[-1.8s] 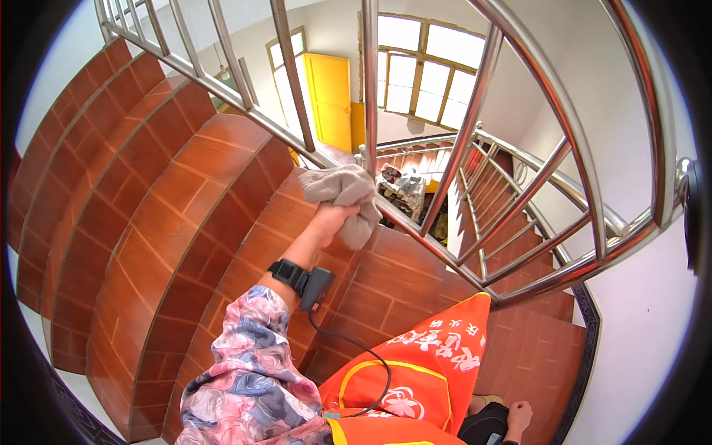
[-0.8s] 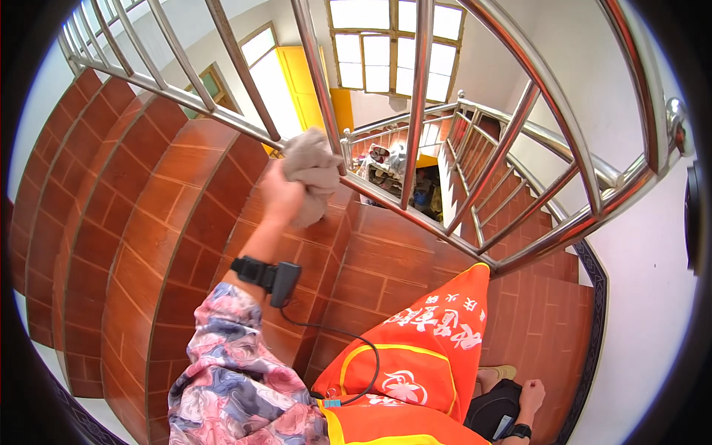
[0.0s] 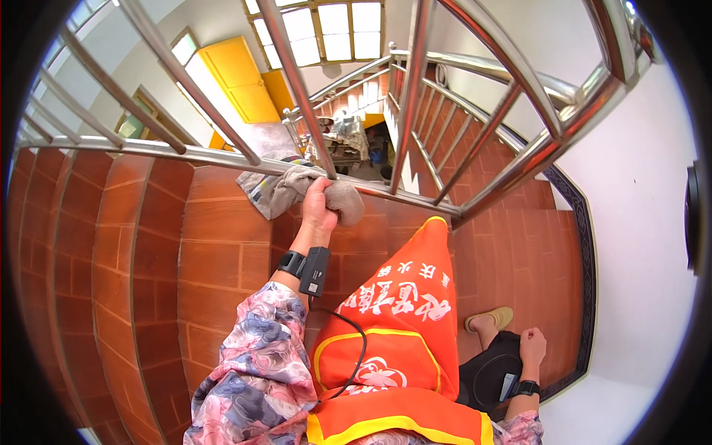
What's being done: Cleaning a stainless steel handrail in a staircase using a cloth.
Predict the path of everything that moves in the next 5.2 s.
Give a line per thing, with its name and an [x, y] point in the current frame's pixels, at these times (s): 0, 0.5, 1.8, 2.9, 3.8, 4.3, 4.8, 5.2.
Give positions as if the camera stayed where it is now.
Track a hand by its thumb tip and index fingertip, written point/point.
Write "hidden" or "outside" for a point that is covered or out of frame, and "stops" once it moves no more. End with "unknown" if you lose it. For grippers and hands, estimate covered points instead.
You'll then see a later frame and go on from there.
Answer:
gray cloth with stripes: [300, 191] [374, 216] [487, 256] [473, 253] stops
left hand: [329, 180]/[331, 178] [390, 203]/[394, 204] [493, 249]/[497, 246] [477, 227]/[481, 226] [480, 227]/[482, 225] [480, 227]/[481, 224] [480, 227]/[482, 222] [485, 228]/[488, 224]
right hand: [529, 332]/[529, 335] [477, 356]/[483, 348] [491, 361]/[492, 350] [491, 358]/[491, 355] [490, 369]/[493, 353] [480, 368]/[483, 364] [500, 367]/[501, 366] [495, 367]/[498, 365]

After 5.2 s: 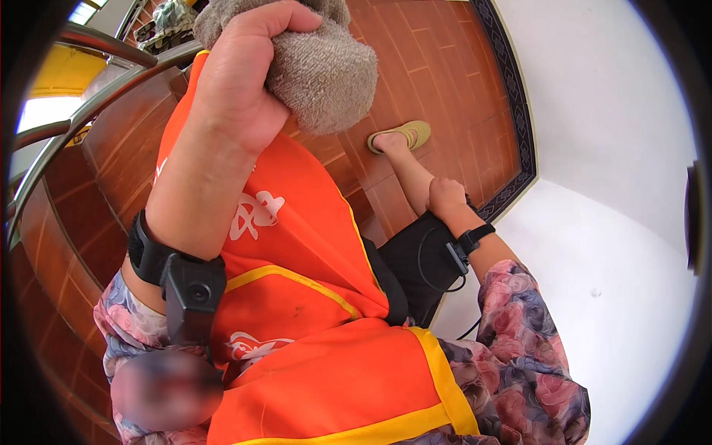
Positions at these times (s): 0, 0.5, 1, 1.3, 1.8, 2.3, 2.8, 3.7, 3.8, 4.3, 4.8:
gray cloth with stripes: [309, 62] [308, 61] [308, 63] [310, 61] [310, 64] [310, 67] [310, 72] [318, 76] [318, 77] [317, 78] [310, 76]
left hand: [311, 14]/[322, 7] [312, 11]/[320, 4] [306, 13]/[320, 7] [306, 11]/[320, 7] [306, 11]/[311, 6] [304, 8]/[312, 4] [315, 6]/outside [317, 3]/outside [317, 4]/outside [317, 4]/outside outside

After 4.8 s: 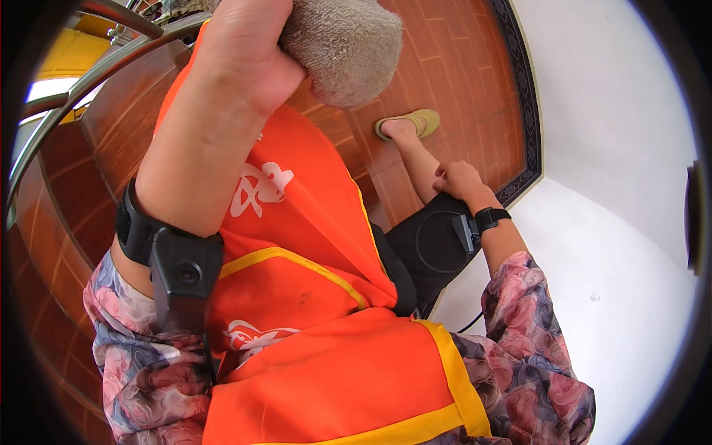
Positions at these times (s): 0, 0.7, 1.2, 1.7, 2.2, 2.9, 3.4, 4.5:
gray cloth with stripes: [339, 44] [335, 40] [336, 31] [333, 27] [349, 29] [348, 22] [326, 35] [326, 39]
left hand: outside outside outside outside outside outside [306, 4]/outside [298, 9]/[304, 3]
right hand: [441, 184]/[442, 177] [438, 181]/[433, 177] [429, 199]/[428, 191] [452, 194]/[452, 187] [425, 171]/[422, 169] [449, 193]/[444, 176] [430, 146]/[428, 147] [382, 175]/[377, 167]

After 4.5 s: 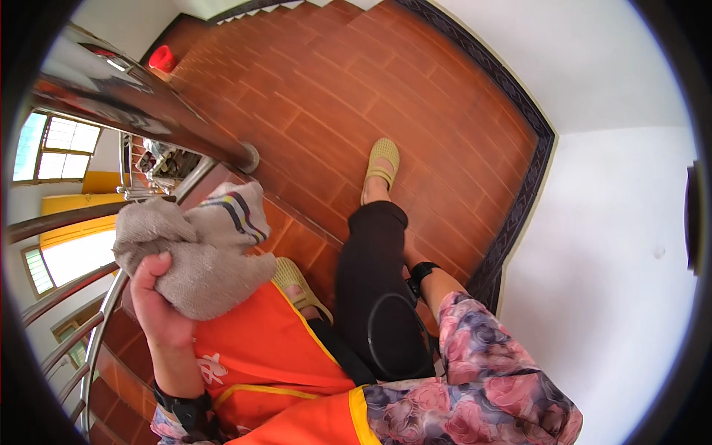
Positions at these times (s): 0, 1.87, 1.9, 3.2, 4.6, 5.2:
gray cloth with stripes: [198, 247] [195, 244] [196, 244] [203, 244] [292, 179] hidden
left hand: [161, 259]/[170, 230] [172, 253]/[181, 221] [173, 252]/[182, 220] [179, 250]/[186, 214] [294, 204]/[304, 184] unknown
right hand: [375, 254]/[372, 244] [400, 222]/[371, 222] [400, 223]/[372, 224] [403, 217]/[377, 219] [280, 40]/[259, 34] unknown

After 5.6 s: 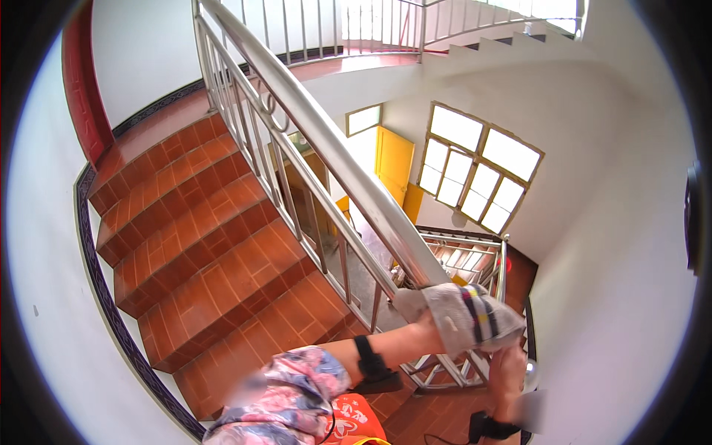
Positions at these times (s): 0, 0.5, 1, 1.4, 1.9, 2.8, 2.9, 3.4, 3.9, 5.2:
gray cloth with stripes: [465, 317] [343, 148] [260, 57] [247, 53] [315, 132] [251, 91] [260, 107] [243, 30] [307, 133] [300, 177]
left hand: [472, 328]/[489, 315] [355, 161]/[358, 130] [270, 44]/[262, 41] [252, 43]/[244, 41] [326, 155]/[317, 129] [231, 76]/[252, 76] [238, 89]/[257, 91] [254, 39]/[244, 32] [342, 150]/[333, 130] [295, 173]/[299, 174]
right hand: [503, 348]/[509, 337] [490, 356]/[491, 362] [490, 369]/[491, 368] [433, 272]/[436, 266] [384, 282]/[407, 255] [386, 278]/[405, 251] [385, 279]/[404, 250] [385, 281]/[403, 251] [390, 276]/[410, 246] [358, 192]/[378, 167]

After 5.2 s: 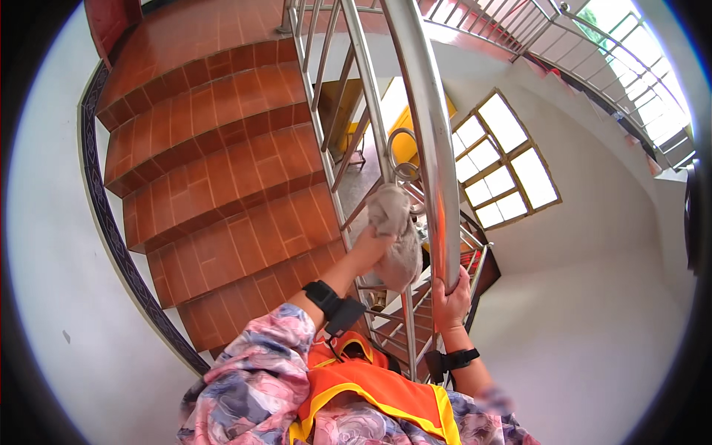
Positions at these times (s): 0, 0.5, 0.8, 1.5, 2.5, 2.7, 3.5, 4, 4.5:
gray cloth with stripes: [394, 234] [375, 127] [379, 144] [360, 181] [360, 73] [364, 116] [325, 133] [351, 198] [367, 197]
left hand: [393, 232]/[392, 223] [392, 122]/[395, 134] [393, 166]/[386, 156] [356, 157]/[369, 155] [375, 64]/[360, 55] [374, 122]/[359, 109] [344, 136]/[357, 134] [357, 180]/[366, 185] [382, 184]/[384, 186]
right hand: [436, 282]/[459, 267] [433, 283]/[457, 267] [435, 284]/[459, 268] [436, 283]/[458, 269] [433, 294]/[457, 279] [435, 294]/[459, 279] [433, 289]/[455, 273] [435, 294]/[457, 277] [448, 299]/[469, 283]

